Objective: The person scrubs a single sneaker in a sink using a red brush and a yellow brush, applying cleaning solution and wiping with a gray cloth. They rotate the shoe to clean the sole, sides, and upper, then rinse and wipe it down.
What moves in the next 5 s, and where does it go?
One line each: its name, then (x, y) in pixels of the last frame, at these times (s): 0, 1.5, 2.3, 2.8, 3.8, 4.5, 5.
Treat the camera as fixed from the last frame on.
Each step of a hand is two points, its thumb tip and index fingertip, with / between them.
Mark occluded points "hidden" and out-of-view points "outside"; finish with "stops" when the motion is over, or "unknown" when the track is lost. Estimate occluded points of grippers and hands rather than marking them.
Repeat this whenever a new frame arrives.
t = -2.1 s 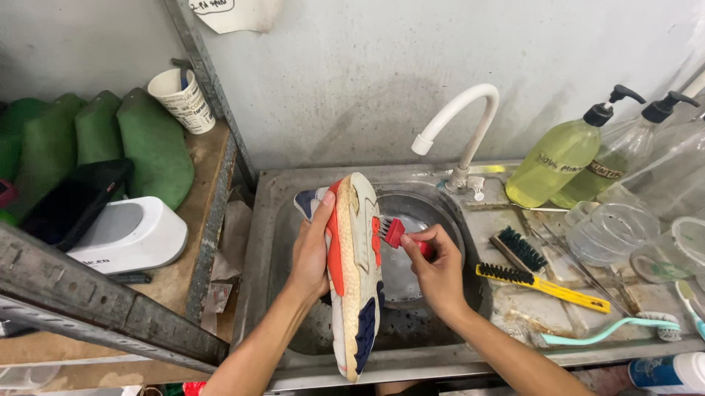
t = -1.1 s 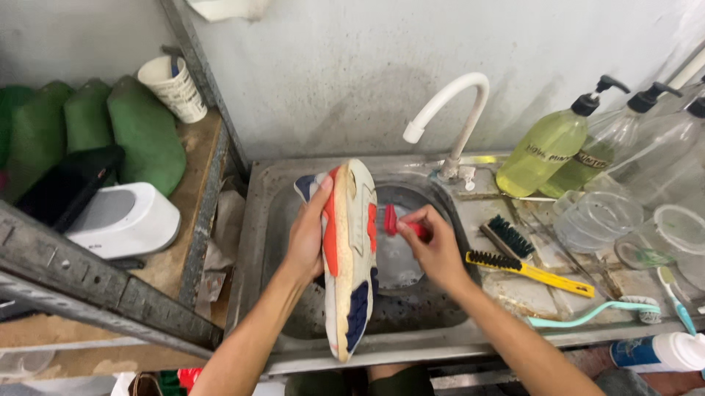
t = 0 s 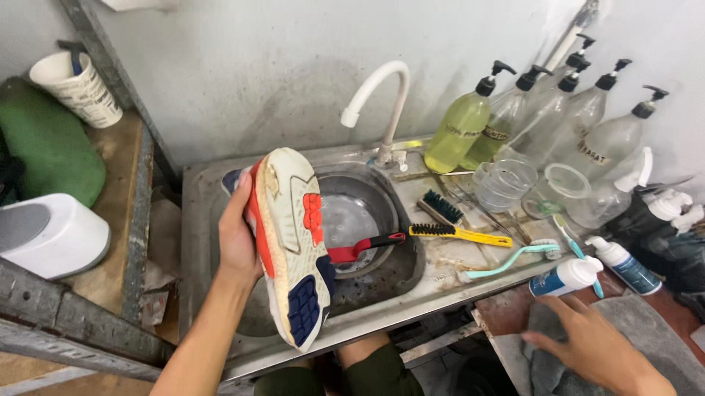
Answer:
white, orange and navy sneaker: (289, 244) (300, 252) (287, 252) (271, 259) (279, 243) (288, 241) (286, 242)
red scrub brush with black grip: (363, 245) (363, 245) (363, 245) (363, 245) (343, 226) (378, 176) (351, 172)
gray cloth: (575, 350) (348, 290) (342, 295) (399, 336) (536, 291) stops
left hand: (248, 182)/(274, 168) (277, 212)/(283, 207) (257, 214)/(276, 217) (211, 230)/(255, 204) (229, 174)/(272, 169) (245, 170)/(285, 169) (246, 172)/(284, 171)
right hand: (526, 341)/(535, 300) (343, 244)/(360, 212) (321, 268)/(338, 271) (378, 293)/(384, 291) (353, 244)/(352, 238) (379, 196)/(381, 176) (355, 194)/(357, 184)

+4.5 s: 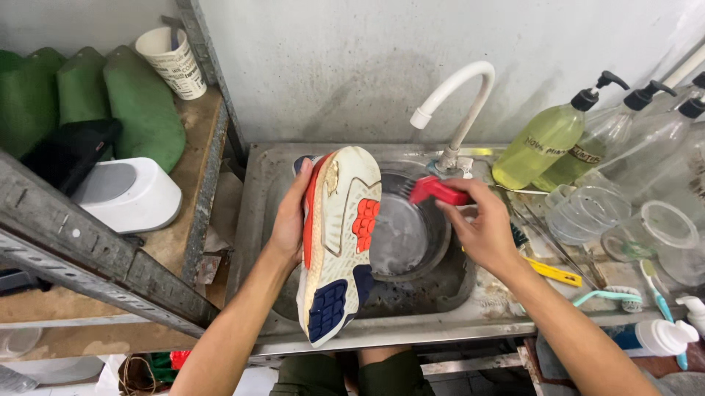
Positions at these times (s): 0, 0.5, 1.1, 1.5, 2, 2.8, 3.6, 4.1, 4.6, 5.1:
red scrub brush with black grip: (449, 195) (427, 194) (410, 204) (412, 200) (415, 204) (418, 251) (387, 251) (393, 219) (374, 222) (394, 195)
left hand: (310, 164)/(348, 166) (311, 165)/(346, 168) (314, 162)/(349, 168) (318, 163)/(354, 171) (322, 164)/(358, 173) (305, 164)/(341, 163) (299, 172)/(341, 170) (300, 162)/(331, 155) (309, 158)/(345, 161) (325, 159)/(361, 180)
right hand: (439, 209)/(445, 188) (416, 205)/(420, 195) (395, 220)/(396, 213) (397, 213)/(399, 205) (404, 217)/(406, 213) (426, 252)/(426, 253) (402, 250)/(398, 236) (410, 214)/(436, 206) (395, 231)/(415, 224) (406, 210)/(428, 201)

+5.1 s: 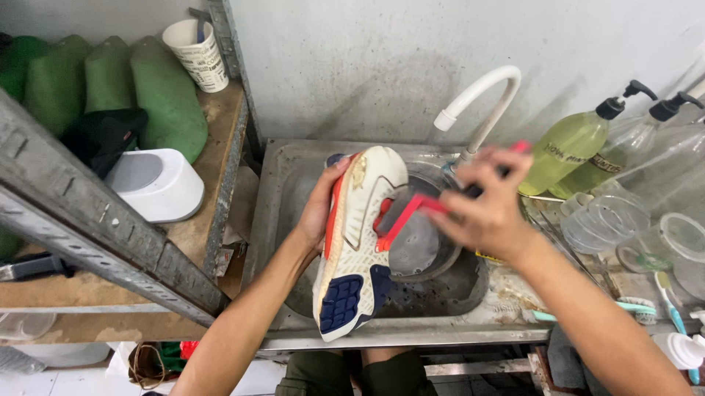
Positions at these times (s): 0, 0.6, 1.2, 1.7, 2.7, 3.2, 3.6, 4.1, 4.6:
white, orange and navy sneaker: (357, 240) (359, 239) (360, 239) (359, 241) (359, 237) (359, 242) (368, 245) (370, 248) (374, 252)
red scrub brush with black grip: (441, 204) (428, 222) (434, 222) (440, 198) (421, 219) (440, 200) (431, 224) (430, 224) (425, 227)
left hand: (349, 161)/(383, 183) (350, 152)/(379, 167) (354, 150)/(383, 167) (352, 156)/(383, 172) (356, 152)/(382, 169) (365, 164)/(384, 180) (376, 182)/(381, 190) (386, 189)/(381, 203) (389, 192)/(386, 203)
right hand: (427, 215)/(449, 207) (412, 237)/(435, 231) (412, 234)/(435, 231) (427, 205)/(451, 208) (411, 213)/(429, 224) (430, 181)/(446, 198) (423, 208)/(437, 234) (423, 205)/(429, 231) (419, 216)/(425, 240)

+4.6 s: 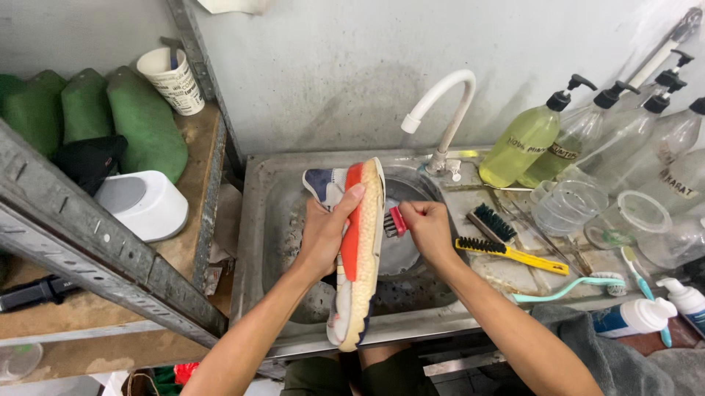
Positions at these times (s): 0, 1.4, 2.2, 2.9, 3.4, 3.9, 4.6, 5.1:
white, orange and navy sneaker: (355, 246) (413, 246) (395, 244) (378, 240) (364, 249) (357, 248) (346, 237) (340, 230)
red scrub brush with black grip: (403, 220) hidden (479, 253) (479, 253) (479, 253) (479, 253) (397, 251) (397, 221)
gray cloth: (589, 352) (613, 376) (455, 274) (432, 283) (417, 259) (507, 312) (585, 326) (585, 326)
left hand: (363, 189)/(361, 200) (384, 179)/(425, 171) (391, 195)/(403, 195) (355, 183)/(385, 180) (342, 198)/(373, 193) (317, 215)/(342, 203) (308, 167)/(355, 169) (300, 163)/(345, 164)
right hand: (397, 211)/(404, 232) (631, 381)/(647, 375) (437, 255)/(425, 249) (405, 274)/(415, 288) (414, 246)/(424, 257) (513, 299)/(520, 301) (395, 264)/(397, 247) (399, 229)/(394, 223)

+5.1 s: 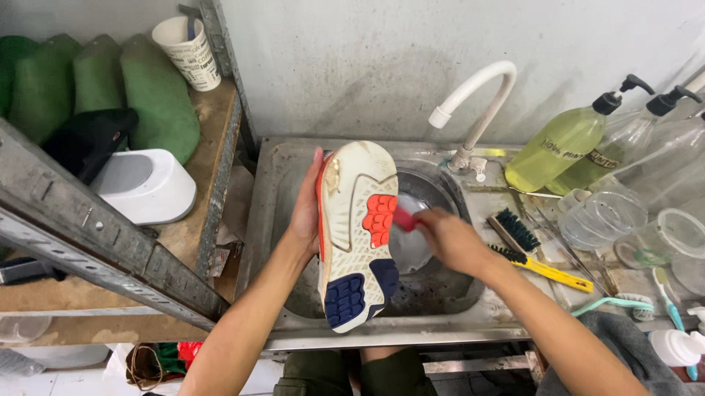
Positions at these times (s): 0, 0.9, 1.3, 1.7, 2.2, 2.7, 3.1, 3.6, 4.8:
white, orange and navy sneaker: (357, 231) (379, 240) (390, 239) (389, 244) (390, 246) (385, 237) (397, 226) (389, 224) (383, 228)
red scrub brush with black grip: (416, 224) (492, 174) (517, 171) (496, 188) (491, 191) (503, 179) (484, 184) (488, 181) (468, 208)
left hand: (321, 155)/(369, 161) (362, 152)/(402, 171) (375, 165)/(414, 181) (381, 163)/(403, 186) (395, 151)/(434, 142) (406, 160)/(424, 174) (425, 141)/(441, 175) (414, 137)/(431, 172) (401, 141)/(416, 170)
right hand: (416, 233)/(412, 226) (483, 195)/(483, 165) (501, 184)/(519, 161) (485, 183)/(462, 186) (479, 187)/(457, 196) (486, 189)/(470, 172) (461, 231)/(468, 162) (443, 219)/(461, 186) (428, 245)/(433, 223)

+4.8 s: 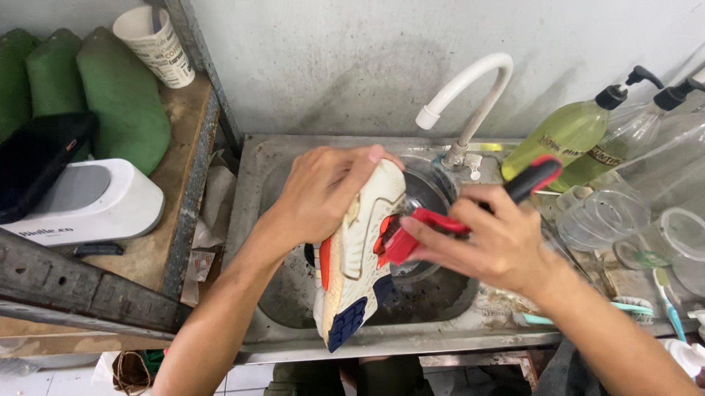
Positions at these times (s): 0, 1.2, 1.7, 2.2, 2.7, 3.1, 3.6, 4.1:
white, orange and navy sneaker: (357, 251) (363, 282) (368, 284) (372, 278) (374, 280) (376, 285) (388, 295) (358, 304)
red scrub brush with black grip: (454, 222) (450, 264) (462, 260) (460, 258) (465, 235) (457, 255) (466, 260) (419, 229)
left hand: (374, 155)/(396, 183) (371, 212)/(389, 200) (376, 215)/(394, 200) (379, 198)/(393, 196) (371, 204)/(390, 198) (387, 210)/(398, 198) (402, 224)/(414, 210) (347, 234)/(374, 218)
right hand: (413, 260)/(418, 236) (403, 309)/(413, 260) (419, 308)/(426, 255) (416, 306)/(427, 252) (423, 263)/(437, 223) (416, 300)/(426, 247) (426, 306)/(435, 254) (402, 247)/(399, 230)

